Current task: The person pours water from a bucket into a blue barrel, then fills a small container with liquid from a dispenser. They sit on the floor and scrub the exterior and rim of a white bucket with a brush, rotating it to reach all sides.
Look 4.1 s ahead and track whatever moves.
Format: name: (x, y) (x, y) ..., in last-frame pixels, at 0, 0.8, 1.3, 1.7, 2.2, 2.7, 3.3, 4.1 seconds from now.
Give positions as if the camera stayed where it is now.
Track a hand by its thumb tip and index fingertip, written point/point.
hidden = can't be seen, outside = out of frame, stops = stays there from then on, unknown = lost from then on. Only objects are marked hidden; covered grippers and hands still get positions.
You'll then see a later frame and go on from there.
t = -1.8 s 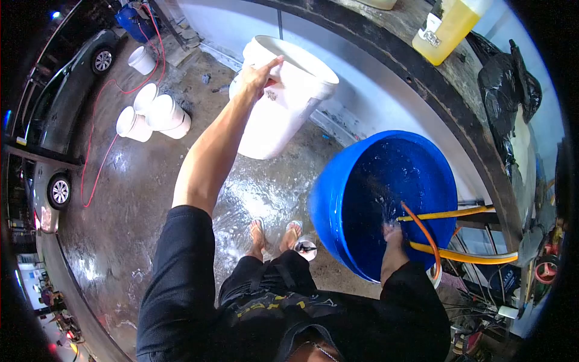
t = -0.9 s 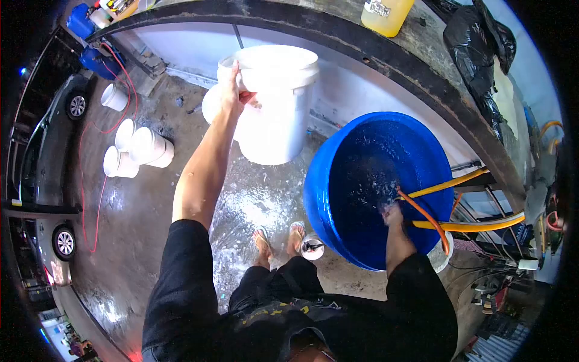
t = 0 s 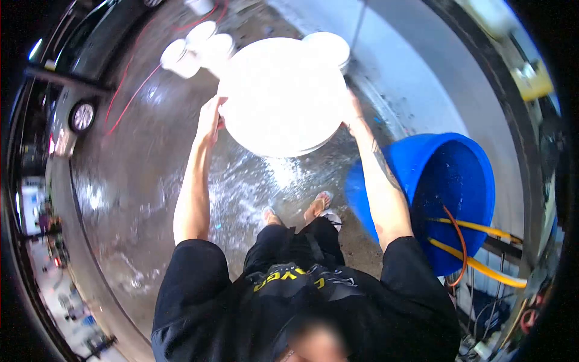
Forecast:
large white plastic bucket: (283, 97) (210, 158) (207, 154) (210, 154) (193, 144) (195, 113) (282, 177) (331, 102)
left hand: (225, 95)/(232, 100) (152, 155)/(155, 162) (239, 138)/(223, 128) (266, 153)/(260, 149) (284, 228)/(260, 213) (152, 271)/(152, 256) (186, 263)/(188, 266) (192, 194)/(193, 199)
right hand: (336, 94)/(339, 88) (237, 156)/(240, 147) (252, 190)/(242, 189) (260, 199)/(251, 196) (249, 204)/(243, 203) (220, 174)/(216, 171) (277, 180)/(300, 171) (342, 96)/(346, 102)

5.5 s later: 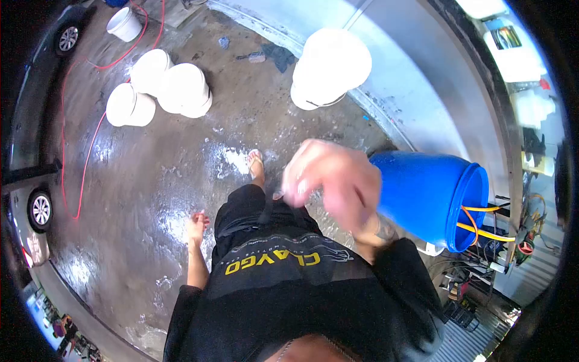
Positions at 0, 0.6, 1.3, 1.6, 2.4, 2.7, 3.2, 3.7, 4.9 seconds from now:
left hand: (202, 210)/(204, 212) (222, 280)/(224, 283) (192, 291)/(196, 293) (204, 289)/(207, 290) (203, 280)/(204, 282) (203, 272)/(205, 272) (234, 293)/(237, 295) (187, 262)/(193, 263) (163, 223)/(170, 222)
right hand: (318, 192)/(297, 184) outside outside outside (298, 255)/(299, 254) (334, 263)/(332, 266) (333, 209)/(332, 208) (277, 171)/(276, 173) (137, 110)/(148, 110)

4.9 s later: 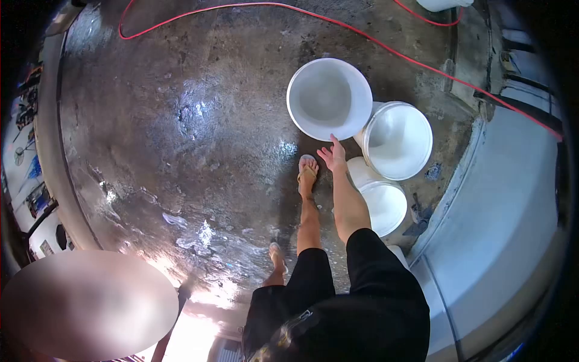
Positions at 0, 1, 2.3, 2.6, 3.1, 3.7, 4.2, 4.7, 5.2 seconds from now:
large white plastic bucket: (328, 100) (288, 227) (258, 329) (249, 333) (257, 330) (297, 318) (308, 302) stops
left hand: (243, 318)/(249, 320) (187, 277)/(189, 275) (205, 260)/(202, 253) (235, 276)/(229, 268) (243, 279)/(237, 274) outside outside outside outside
right hand: (329, 134)/(332, 138) (302, 253)/(327, 236) (255, 314)/(260, 321) (252, 317)/(254, 323) (253, 332)/(245, 328) (291, 316)/(282, 313) (293, 301)/(292, 298) (297, 298)/(297, 294) (291, 290)/(291, 286)

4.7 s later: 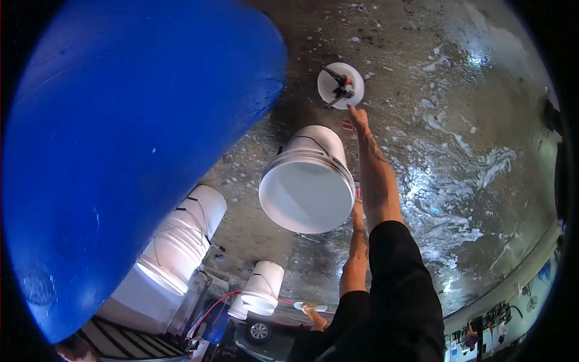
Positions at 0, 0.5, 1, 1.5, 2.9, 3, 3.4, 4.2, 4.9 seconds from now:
small white tub with brushes: (340, 86) (358, 104) (415, 300) (348, 316) (272, 335) (271, 335) (271, 334) (222, 330) (196, 343)
right hand: (348, 101)/(348, 111) (362, 120)/(361, 120) (412, 272)/(418, 259) (334, 306)/(333, 299) (276, 337)/(271, 332) (276, 338)/(272, 332) (275, 337)/(275, 334) (225, 332)/(222, 328) (198, 346)/(199, 345)

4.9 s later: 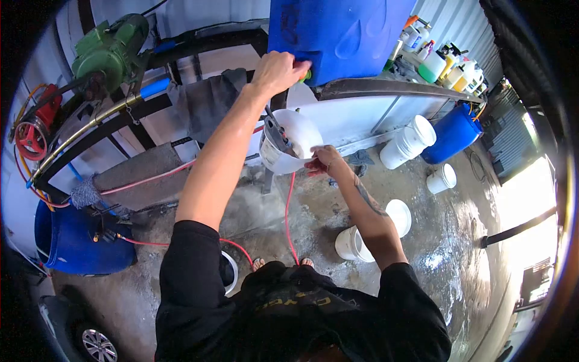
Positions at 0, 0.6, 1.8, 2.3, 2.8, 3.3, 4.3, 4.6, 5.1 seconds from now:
small white tub with brushes: (289, 141) (277, 152) (280, 154) (279, 153) (362, 227) (409, 313) (450, 270) (466, 235) (481, 195)
left hand: (311, 65)/(295, 66) (309, 62)/(287, 72) (303, 58)/(283, 70) (304, 77)/(295, 72) (291, 75)/(293, 64) (309, 282)/(304, 282) (405, 227)/(402, 229) (422, 231)/(419, 235) (469, 172)/(465, 173)
right hand: (311, 148)/(311, 153) (294, 153)/(295, 158) (296, 153)/(296, 156) (300, 156)/(300, 160) (380, 238)/(374, 236) (409, 326)/(406, 324) (451, 278)/(448, 279) (469, 242)/(467, 242) (485, 200)/(483, 202)

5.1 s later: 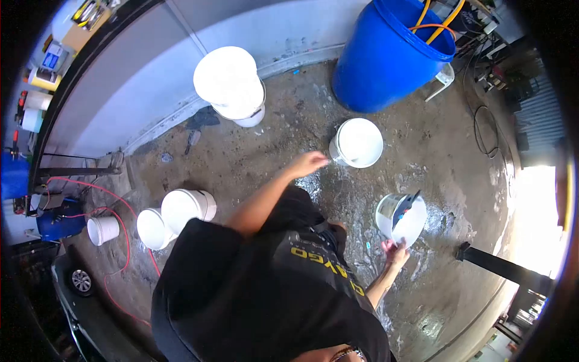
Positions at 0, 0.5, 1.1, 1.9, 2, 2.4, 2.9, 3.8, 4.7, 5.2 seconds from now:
small white tub with brushes: (401, 219) (435, 151) (416, 100) (363, 61) (363, 59) (364, 48) (358, 41) (360, 42) (364, 47) (367, 65)
left hand: (327, 161)/(325, 158) (414, 128)/(416, 141) (390, 105)/(396, 99) (368, 83)/(358, 67) (366, 82)/(356, 65) (358, 71)/(351, 54) (346, 60)/(344, 45) (346, 61)/(347, 45) (353, 68)/(352, 51) (359, 90)/(356, 70)
right hand: (404, 237)/(398, 236) (451, 171)/(447, 160) (446, 84)/(438, 80) (393, 44)/(389, 49) (391, 34)/(387, 42) (400, 20)/(393, 28) (393, 31)/(388, 34) (400, 24)/(398, 26) (400, 22)/(398, 25) (400, 76)/(388, 69)

